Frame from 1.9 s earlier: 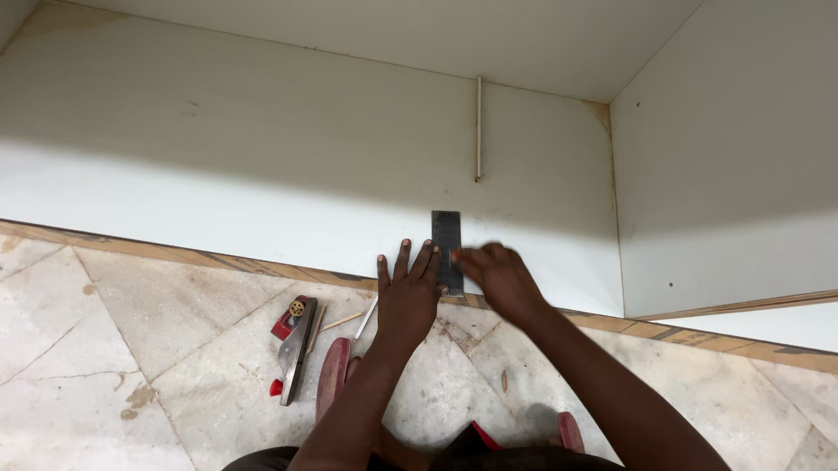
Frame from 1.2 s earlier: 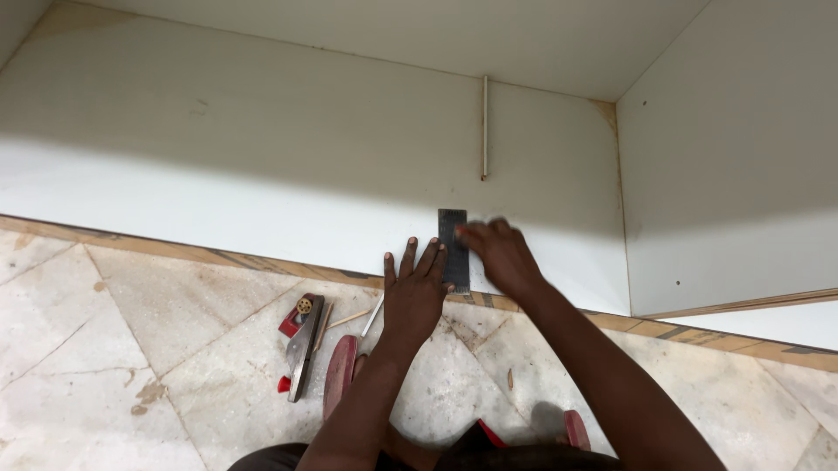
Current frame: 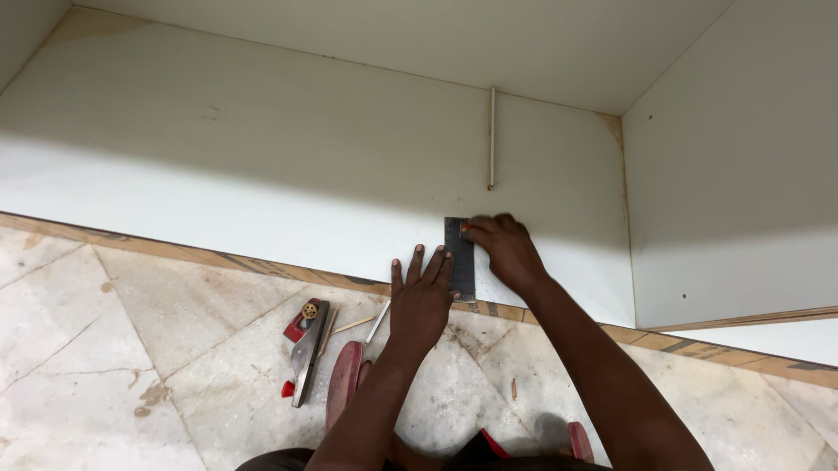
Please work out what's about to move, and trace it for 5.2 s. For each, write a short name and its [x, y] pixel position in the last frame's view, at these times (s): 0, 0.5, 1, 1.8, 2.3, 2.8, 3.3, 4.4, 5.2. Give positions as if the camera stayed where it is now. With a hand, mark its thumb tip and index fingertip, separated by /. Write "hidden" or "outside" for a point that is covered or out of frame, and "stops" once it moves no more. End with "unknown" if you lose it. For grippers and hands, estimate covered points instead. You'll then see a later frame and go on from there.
red-orange plane blade: [466, 229] [516, 296] [471, 278] [476, 264] [474, 264] [471, 267] [472, 265] [467, 237] [472, 274]
right hand: [499, 246]/[466, 231] [526, 289]/[510, 270] [482, 289]/[476, 275] [477, 270]/[478, 260] [478, 269]/[478, 262] [477, 274]/[477, 265] [477, 270]/[478, 263] [474, 244]/[472, 236] [480, 281]/[476, 270]

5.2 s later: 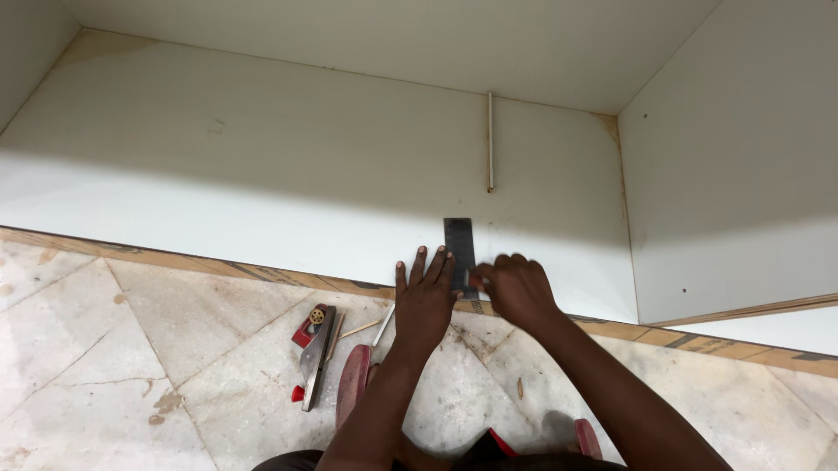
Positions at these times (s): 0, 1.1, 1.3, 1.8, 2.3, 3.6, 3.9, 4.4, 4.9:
red-orange plane blade: [475, 279] [497, 256] [486, 267] [483, 265] [473, 240] [485, 276] [474, 239] [476, 245] [479, 247]
right hand: [483, 285]/[479, 275] [501, 249]/[501, 240] [480, 275]/[478, 258] [504, 283]/[477, 258] [493, 257]/[477, 230] [508, 293]/[480, 269] [489, 255]/[471, 229] [490, 260]/[473, 234] [496, 260]/[478, 234]

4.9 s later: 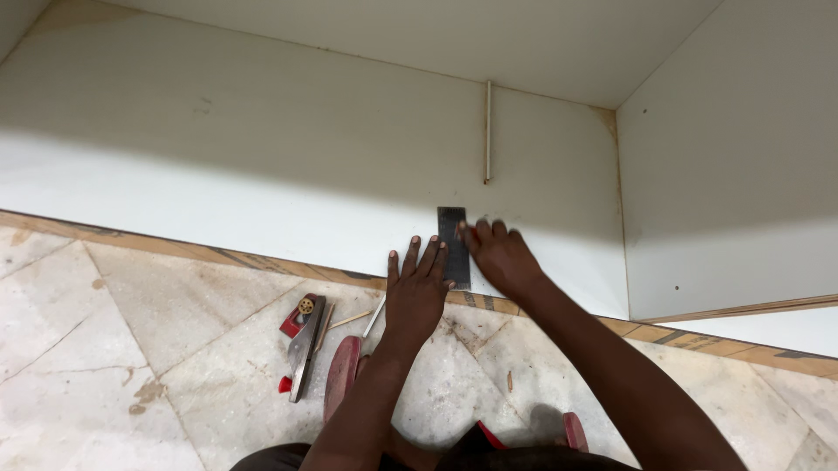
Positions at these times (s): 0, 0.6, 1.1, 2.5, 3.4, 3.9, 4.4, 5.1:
red-orange plane blade: [469, 233] [478, 242] [482, 267] [471, 267] [477, 273] [473, 275] [474, 271] [472, 204]
right hand: [486, 247]/[469, 220] [494, 257]/[471, 231] [489, 275]/[482, 259] [476, 275]/[474, 272] [479, 279]/[475, 268] [478, 283]/[472, 272] [478, 277]/[475, 266] [472, 211]/[471, 208]

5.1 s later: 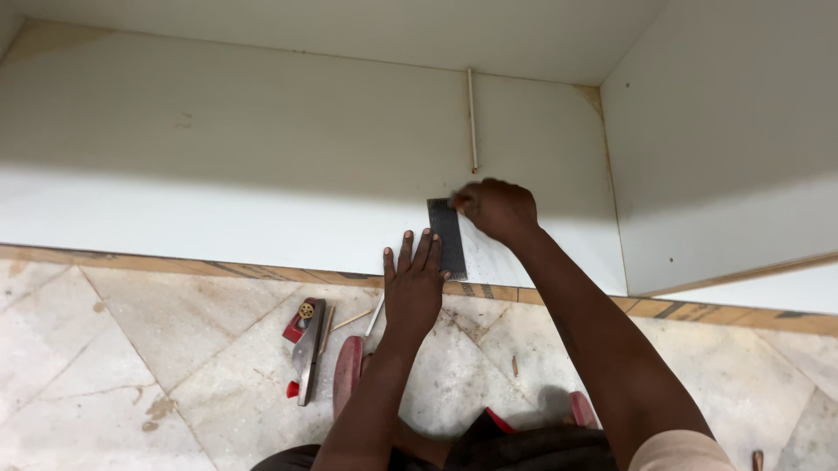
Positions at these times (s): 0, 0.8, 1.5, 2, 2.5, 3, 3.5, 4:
red-orange plane blade: [460, 201] [576, 343] [623, 405] [644, 439] [637, 441] [516, 286] [495, 267] [477, 249]
left hand: [446, 273]/[434, 239] [584, 349]/[584, 326] [641, 415]/[629, 394] [667, 454]/[661, 445] [643, 434]/[657, 437] [471, 300]/[460, 253] [469, 293]/[457, 242] [466, 297]/[453, 247]
right hand: [460, 208]/[459, 205] [606, 328]/[558, 305] [635, 369]/[581, 355] [655, 404]/[608, 376] [646, 419]/[605, 384] [523, 294]/[513, 272] [489, 274]/[490, 261] [478, 255]/[479, 247]

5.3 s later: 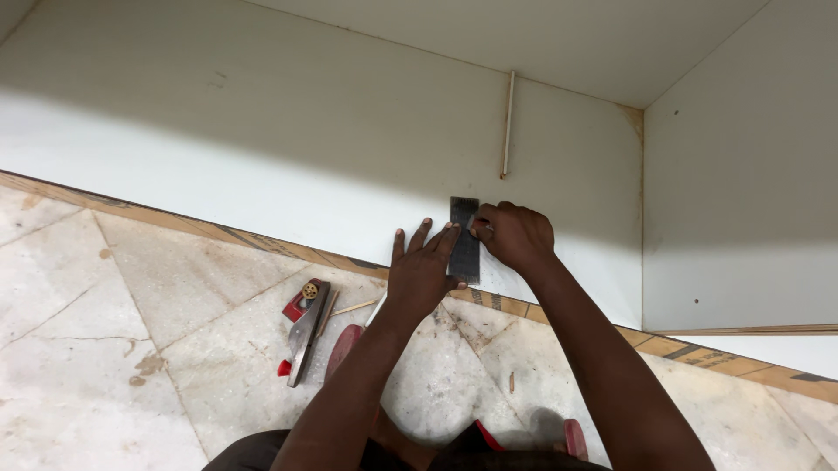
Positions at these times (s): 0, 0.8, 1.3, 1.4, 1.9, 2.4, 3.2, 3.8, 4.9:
red-orange plane blade: [477, 226] [480, 244] [481, 231] [481, 230] [480, 249] [481, 267] [479, 242] [515, 269] [493, 259]
right hand: [477, 231]/[485, 225] [478, 248]/[485, 244] [481, 234]/[489, 229] [481, 235]/[485, 231] [480, 254]/[484, 248] [480, 272]/[488, 263] [477, 248]/[483, 240] [501, 273]/[507, 252] [516, 279]/[483, 260]

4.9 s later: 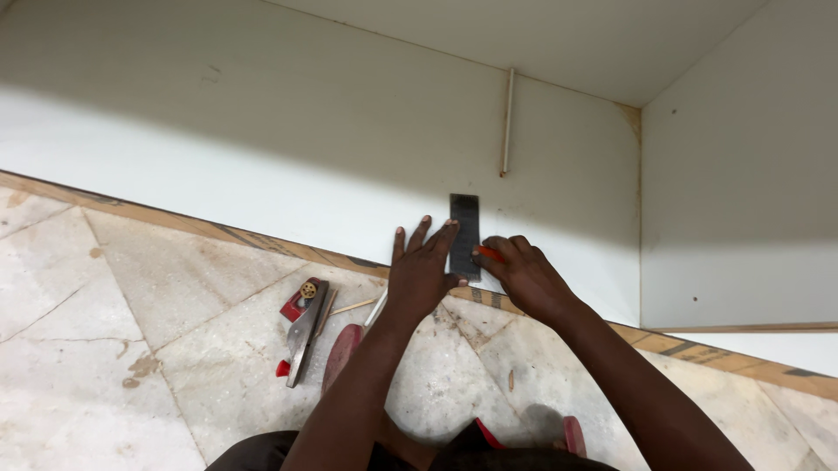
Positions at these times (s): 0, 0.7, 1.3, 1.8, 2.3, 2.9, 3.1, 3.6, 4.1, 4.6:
red-orange plane blade: [488, 254] [479, 237] [474, 243] [471, 256] [476, 259] [475, 222] [475, 232] [477, 237] [479, 230] [506, 272]
right hand: [511, 274]/[478, 256] [501, 256]/[473, 237] [509, 264]/[474, 246] [493, 277]/[470, 259] [503, 275]/[476, 263] [494, 241]/[473, 225] [495, 251]/[472, 234] [495, 255]/[474, 240] [501, 246]/[474, 230] [513, 266]/[503, 252]

